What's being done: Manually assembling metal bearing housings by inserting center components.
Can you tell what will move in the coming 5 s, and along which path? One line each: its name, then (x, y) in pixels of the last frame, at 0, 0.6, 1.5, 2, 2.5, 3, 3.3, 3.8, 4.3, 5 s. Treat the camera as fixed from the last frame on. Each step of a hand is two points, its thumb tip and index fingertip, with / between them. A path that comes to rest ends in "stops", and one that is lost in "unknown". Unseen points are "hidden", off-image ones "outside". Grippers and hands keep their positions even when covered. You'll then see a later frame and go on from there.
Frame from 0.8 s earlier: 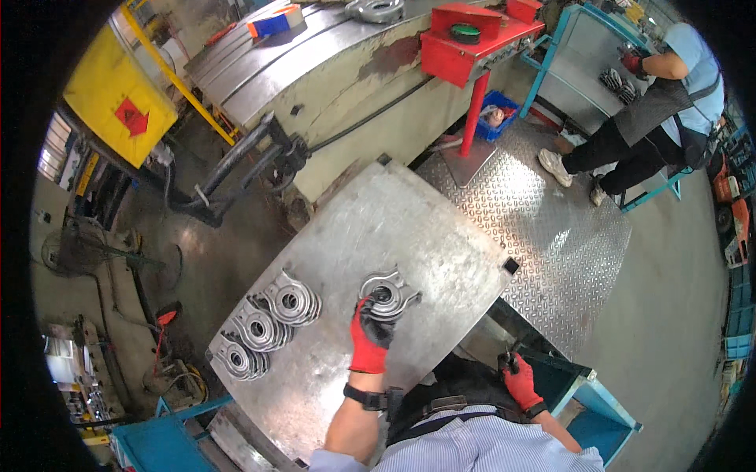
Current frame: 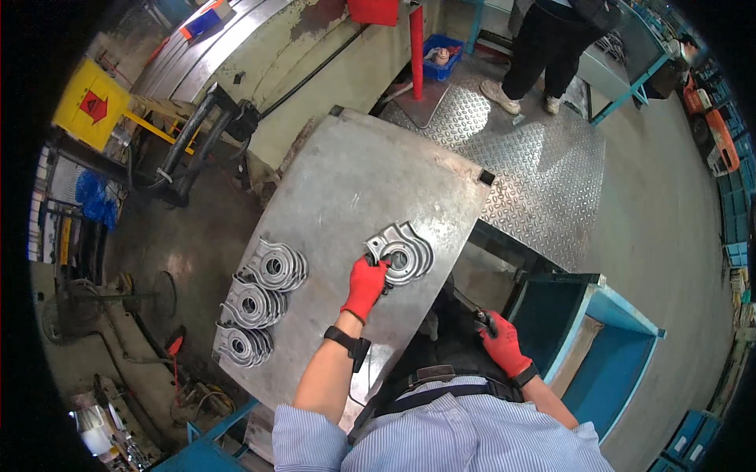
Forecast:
silver metal bearing housing: (397, 257) (394, 311) (398, 308) (397, 308) (396, 308) (394, 310) (395, 311) (306, 368) (241, 338) (236, 342)
small black hand tool: (482, 317) (441, 332) (438, 327) (436, 326) (436, 325) (434, 328) (443, 321) (460, 320) (466, 318) (468, 309)
left hand: (391, 262)/(387, 258) (396, 322)/(395, 318) (401, 317)/(399, 315) (398, 320)/(394, 317) (397, 320)/(393, 319) (394, 321)/(389, 321) (399, 322)/(396, 319) (296, 378)/(295, 381) (233, 345)/(237, 353) (391, 297)/(371, 286)
right hand: (487, 329)/(487, 315) (447, 343)/(446, 325) (444, 336)/(444, 319) (443, 339)/(443, 321) (442, 334)/(443, 317) (438, 338)/(438, 319) (447, 330)/(447, 312) (463, 327)/(461, 311) (470, 326)/(471, 309) (469, 321)/(472, 302)

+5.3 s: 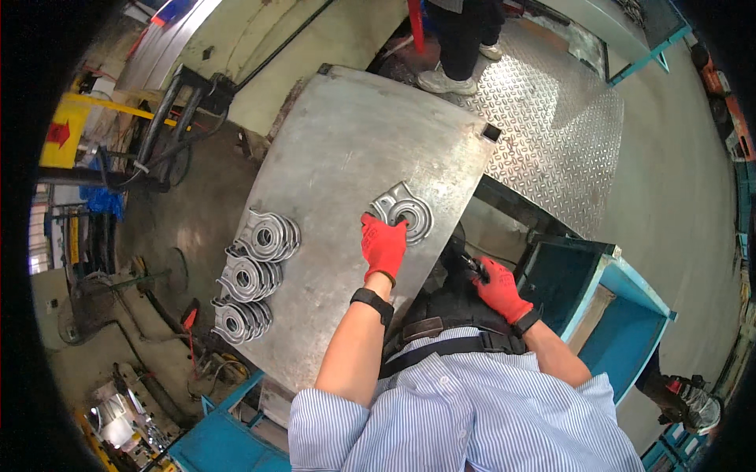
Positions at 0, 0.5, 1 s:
silver metal bearing housing: (404, 216) (411, 246) (413, 246)
small black hand tool: (476, 267) (456, 271) (453, 269)
left hand: (409, 221)/(374, 217) (413, 255)/(409, 254) (412, 255)/(407, 254)
right hand: (477, 279)/(480, 259) (465, 283)/(463, 263) (462, 283)/(461, 263)

